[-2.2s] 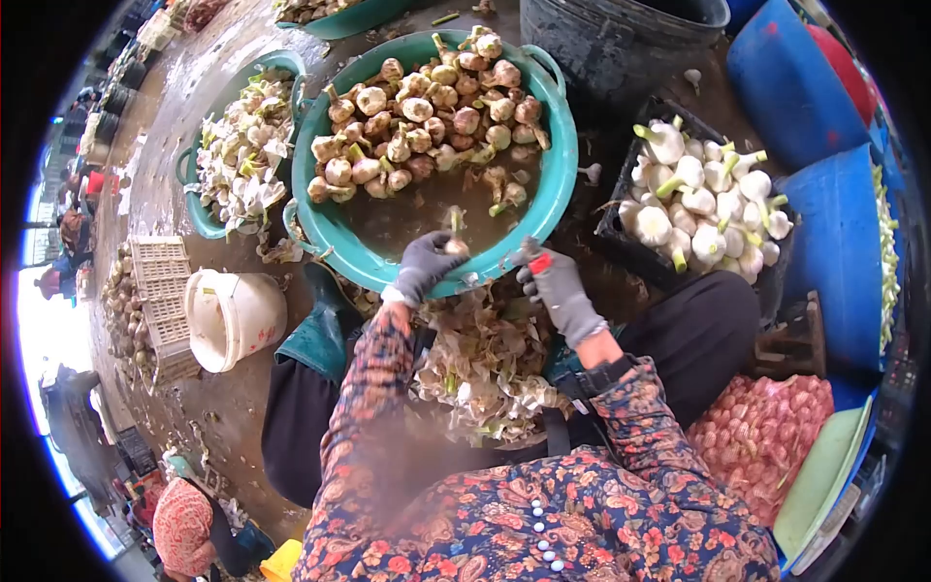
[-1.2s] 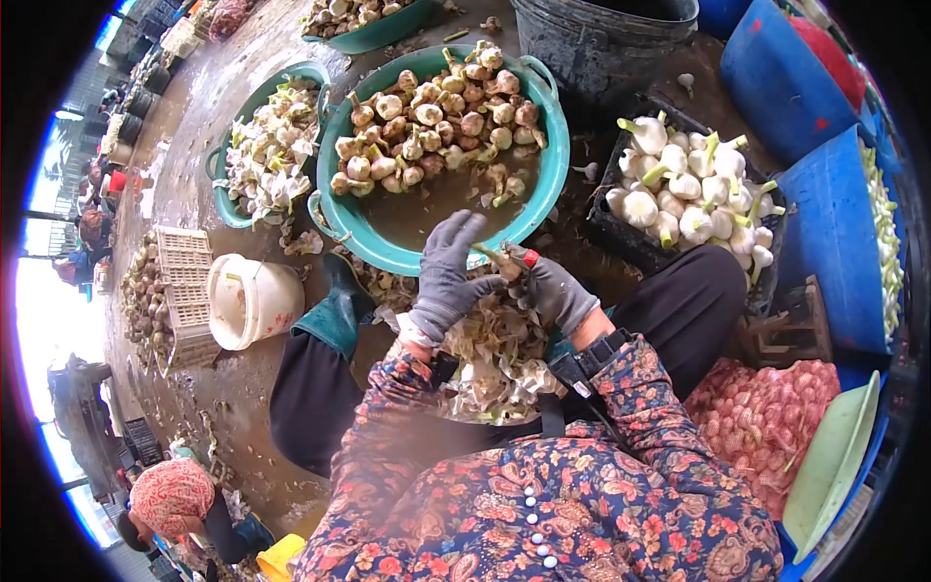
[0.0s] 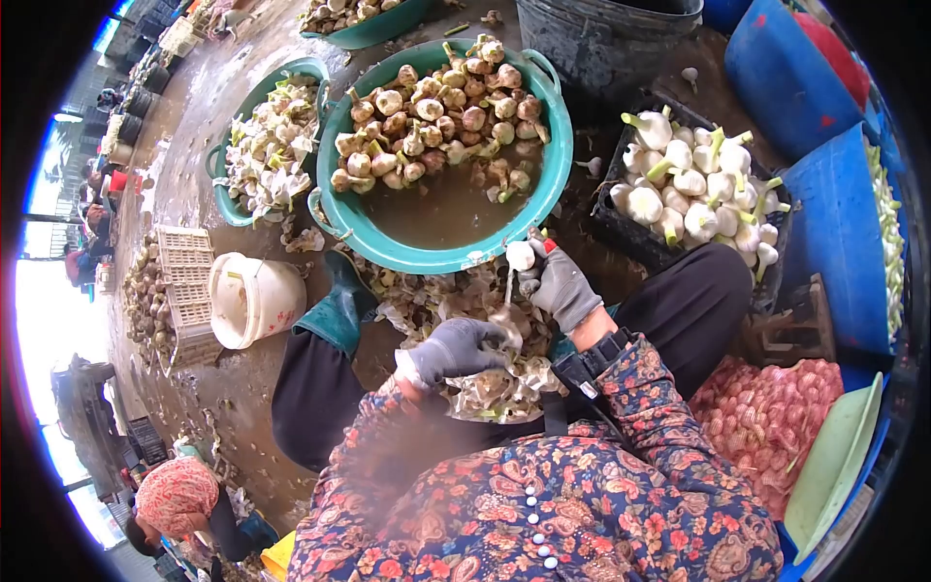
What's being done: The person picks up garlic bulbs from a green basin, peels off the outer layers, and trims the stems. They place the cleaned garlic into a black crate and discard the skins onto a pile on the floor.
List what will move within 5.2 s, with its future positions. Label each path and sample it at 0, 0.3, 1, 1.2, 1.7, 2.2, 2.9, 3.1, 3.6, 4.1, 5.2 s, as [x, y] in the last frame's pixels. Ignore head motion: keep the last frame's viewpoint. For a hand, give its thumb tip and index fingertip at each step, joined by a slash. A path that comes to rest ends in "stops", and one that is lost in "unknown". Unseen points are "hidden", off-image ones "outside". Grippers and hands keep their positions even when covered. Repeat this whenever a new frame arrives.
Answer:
small red-handled knife: [547, 244] [548, 238] [542, 234] [528, 255] [518, 274] [527, 259] [526, 262] [551, 244] [550, 246] hidden [534, 249]
small garlic bulb: [519, 256] [523, 257] [530, 270] [530, 275] [530, 287] [530, 299] [539, 285] [541, 282] [537, 280] [659, 225] [529, 283]
garlic bulb with green stem: [516, 180] [516, 180] [511, 227] [494, 251] [482, 274] [511, 275] [490, 268] [517, 254] [515, 242] [722, 154] hidden
garlic bulb with green stem: hidden hidden hidden [509, 175] [509, 175] [509, 175] [509, 175] [509, 175] [509, 175] [509, 175] [495, 254]
left hand: [502, 352]/[498, 336] [486, 242]/[465, 237] [513, 242]/[510, 211] [516, 267]/[499, 228] [504, 299]/[484, 260] [498, 279]/[488, 243] [456, 273]/[465, 269] [456, 332]/[461, 334] [505, 260]/[494, 248] [503, 203]/[497, 180] [505, 273]/[498, 245]
right hand: [533, 232]/[524, 241] [538, 229]/[526, 242] [525, 231]/[516, 236] [510, 243]/[513, 265] [503, 256]/[503, 273] [513, 244]/[496, 260] [511, 260]/[509, 252] [539, 232]/[528, 243] [538, 234]/[517, 236] [687, 176]/[637, 149] [521, 237]/[507, 247]

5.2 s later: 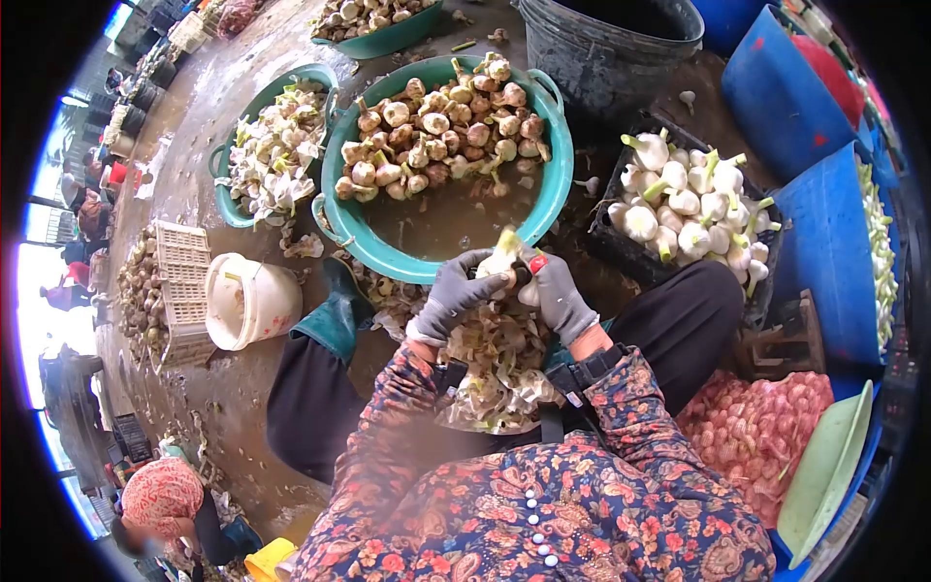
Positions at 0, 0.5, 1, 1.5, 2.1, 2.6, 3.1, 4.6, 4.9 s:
small red-handled knife: [535, 262] [527, 273] [508, 300] [547, 264] [554, 256] [602, 220] [532, 256] [521, 295] [519, 292]
small garlic bulb: [529, 294] [534, 310] [535, 302] [536, 294] [543, 291] [581, 248] hidden hidden hidden
garlic bulb with green stem: [496, 266] [509, 286] [481, 274] [508, 267] [510, 263] [778, 208] hidden hidden hidden
garlic bulb with green stem: hidden [503, 204] [503, 204] [503, 204] [503, 204] [512, 207] [511, 241] [504, 272] [494, 277]
left hand: [507, 284]/[500, 257] [496, 284]/[495, 275] [458, 262]/[472, 259] [438, 274]/[447, 270] [472, 264]/[460, 241] [518, 225]/[507, 206] [517, 256]/[508, 233] [475, 267]/[490, 265] [467, 265]/[478, 261]
right hand: [524, 249]/[510, 259] [516, 261]/[497, 271] [501, 295]/[492, 254] [522, 272]/[516, 269] [536, 254]/[521, 256] [603, 198]/[566, 210] [522, 238]/[522, 243] [499, 292]/[496, 254] [498, 291]/[499, 258]

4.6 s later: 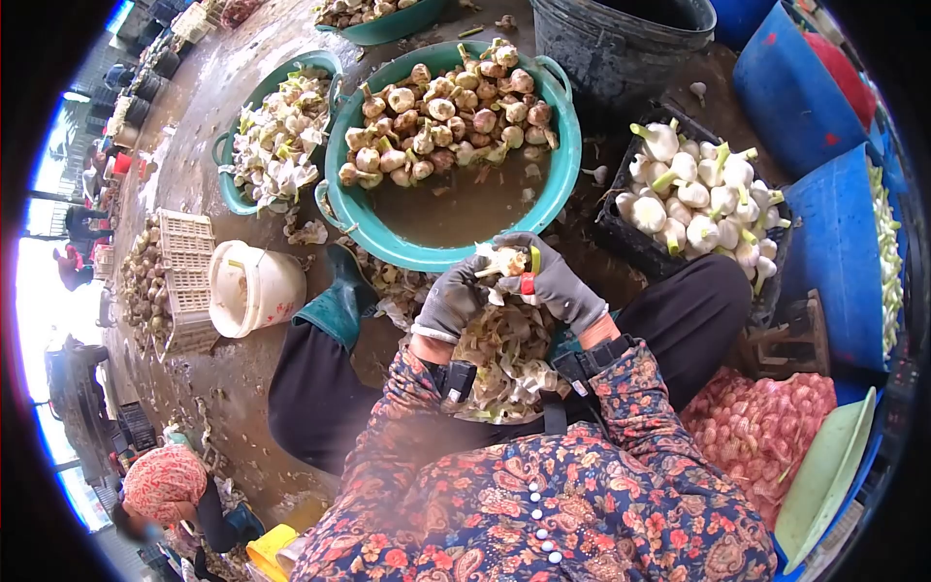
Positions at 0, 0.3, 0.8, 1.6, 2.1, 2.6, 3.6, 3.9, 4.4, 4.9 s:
small red-handled knife: [525, 285] [523, 282] [546, 254] [520, 269] [517, 269] [534, 257] [688, 28] [536, 208] [530, 269] [531, 265]
small garlic bulb: hidden hidden [534, 280] [520, 302] [518, 308] [522, 293] outside hidden hidden hidden
garlic bulb with green stem: [508, 262] [497, 266] [514, 257] [496, 281] [496, 284] [503, 261] outside hidden hidden hidden
garlic bulb with green stem: hidden hidden hidden hidden hidden hidden hidden [486, 213] [499, 267] [513, 277]
left hand: [479, 256]/[495, 254] [471, 253]/[482, 249] [489, 307]/[498, 307] [474, 264]/[478, 271] [476, 271]/[479, 278] [478, 284]/[462, 254] [433, 165]/[420, 164] [495, 217]/[483, 198] [518, 284]/[499, 253] [505, 296]/[507, 260]
right hand: [503, 282]/[500, 243] [502, 281]/[504, 247] [520, 276]/[519, 254] [503, 276]/[485, 268] [503, 286]/[491, 271] [508, 266]/[498, 255] [680, 12]/[606, 4] [521, 185]/[525, 209] [516, 251]/[525, 263] [525, 241]/[506, 275]

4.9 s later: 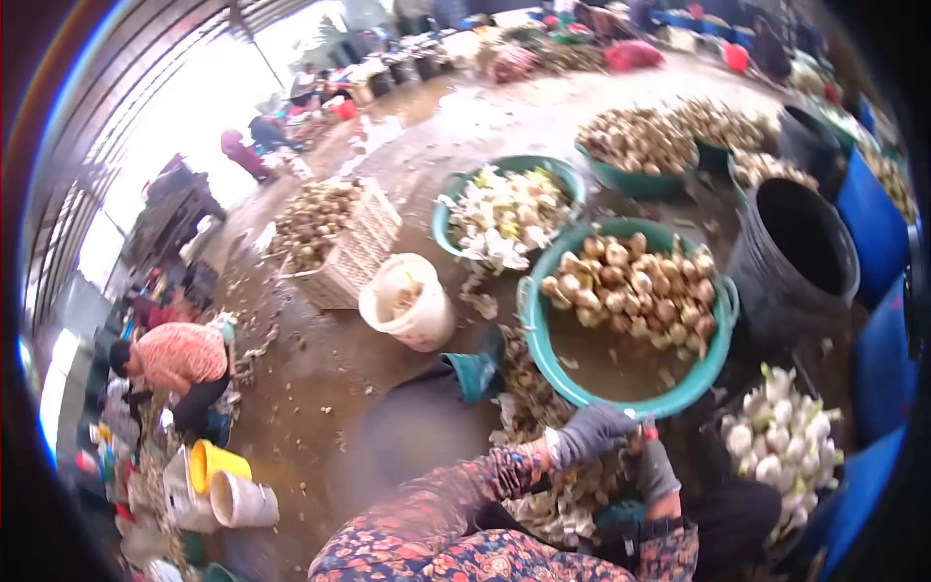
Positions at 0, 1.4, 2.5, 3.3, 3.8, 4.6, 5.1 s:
small red-handled knife: [649, 432] [673, 430] [653, 420] [649, 428] [638, 431] [606, 453] [676, 431]
garlic bulb with green stem: [634, 434] [659, 415] [635, 440] [630, 453] [624, 468] [642, 452] [653, 443]
garlic bulb with green stem: hidden hidden [608, 349] [621, 408] [620, 437] [608, 424] [660, 418]
left hand: [623, 442]/[641, 419] [583, 437]/[582, 443] [613, 347]/[608, 339] [631, 423]/[621, 399] [609, 439]/[627, 422] [603, 415]/[607, 415] [589, 398]/[598, 405]
right hand: [655, 414]/[628, 430] [674, 417]/[661, 425] [655, 403]/[636, 411] [648, 413]/[630, 414] [637, 418]/[622, 435] [603, 447]/[609, 429] [664, 424]/[662, 410]

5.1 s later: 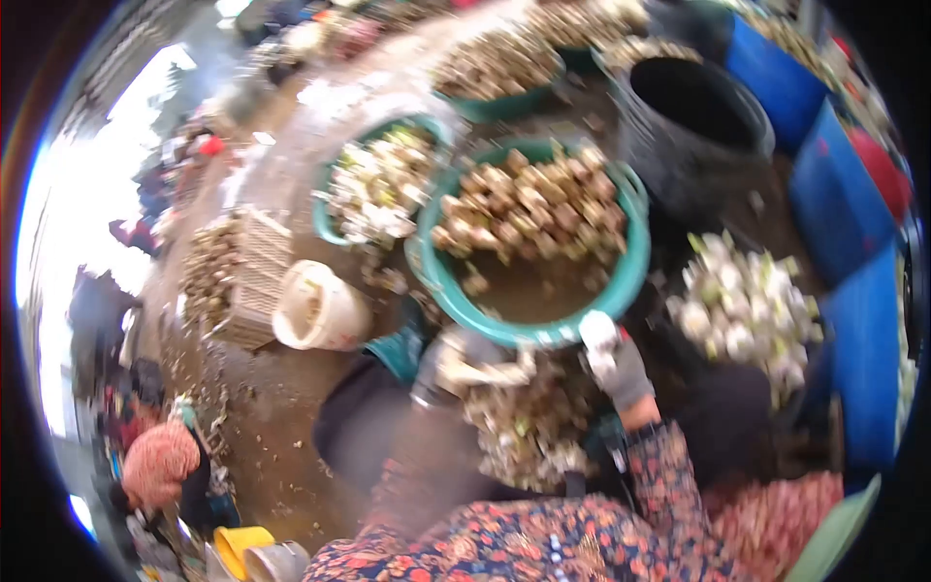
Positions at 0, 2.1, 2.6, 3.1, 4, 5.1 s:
small red-handled knife: [620, 338] [580, 357] [597, 348] [591, 346] [580, 346] [595, 345]
garlic bulb with green stem: [601, 358] [586, 388] [579, 371] [579, 382] stops
large garlic bulb: hidden [568, 371] [574, 342] [561, 352] [555, 348] [570, 349]
left hand: [497, 344]/[511, 347] [556, 367]/[559, 354] [525, 339]/[537, 334] [558, 343]/[563, 334] [565, 366]/[561, 319] [557, 353]/[554, 317]
right hand: [604, 335]/[596, 321] [565, 343]/[556, 348] [575, 339]/[573, 326] [576, 337]/[559, 340] [569, 335]/[562, 345] [580, 348]/[570, 338]

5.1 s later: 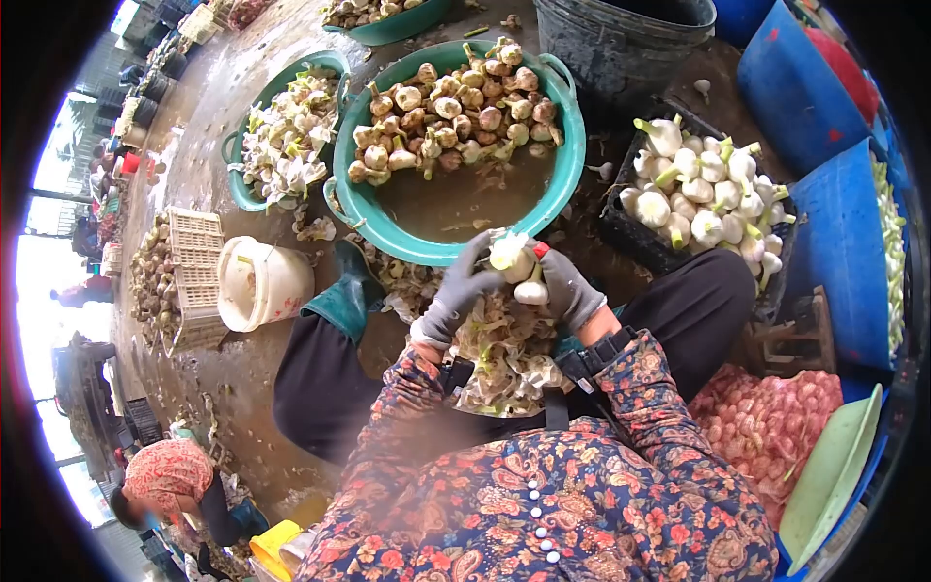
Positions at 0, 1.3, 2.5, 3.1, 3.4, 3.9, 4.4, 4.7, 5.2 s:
small red-handled knife: [540, 250] [565, 236] [578, 229] [579, 192] [552, 248] [542, 243] [540, 262] [536, 257] [523, 289]
garlic bulb with green stem: [531, 291] [548, 270] [544, 250] hidden hidden hidden hidden hidden hidden
large garlic bulb: [512, 259] [531, 235] hidden hidden hidden hidden hidden hidden hidden
brownish garlic bulb: hidden hidden hidden hidden hidden [502, 223] [503, 262] [514, 266] [503, 270]
left hand: [497, 267]/[487, 227] [464, 349]/[471, 335] [500, 212]/[473, 190] [527, 204]/[527, 201] [451, 151]/[427, 134] [514, 231]/[502, 214] [513, 278]/[502, 252] [515, 275]/[503, 235] [488, 273]/[497, 267]
right hand: [522, 257]/[509, 247] [553, 222]/[537, 218] [567, 219]/[547, 218] [564, 176]/[541, 186] [540, 231]/[524, 245] [530, 223]/[531, 229] [526, 245]/[515, 249] [524, 239]/[501, 254] [500, 285]/[502, 252]

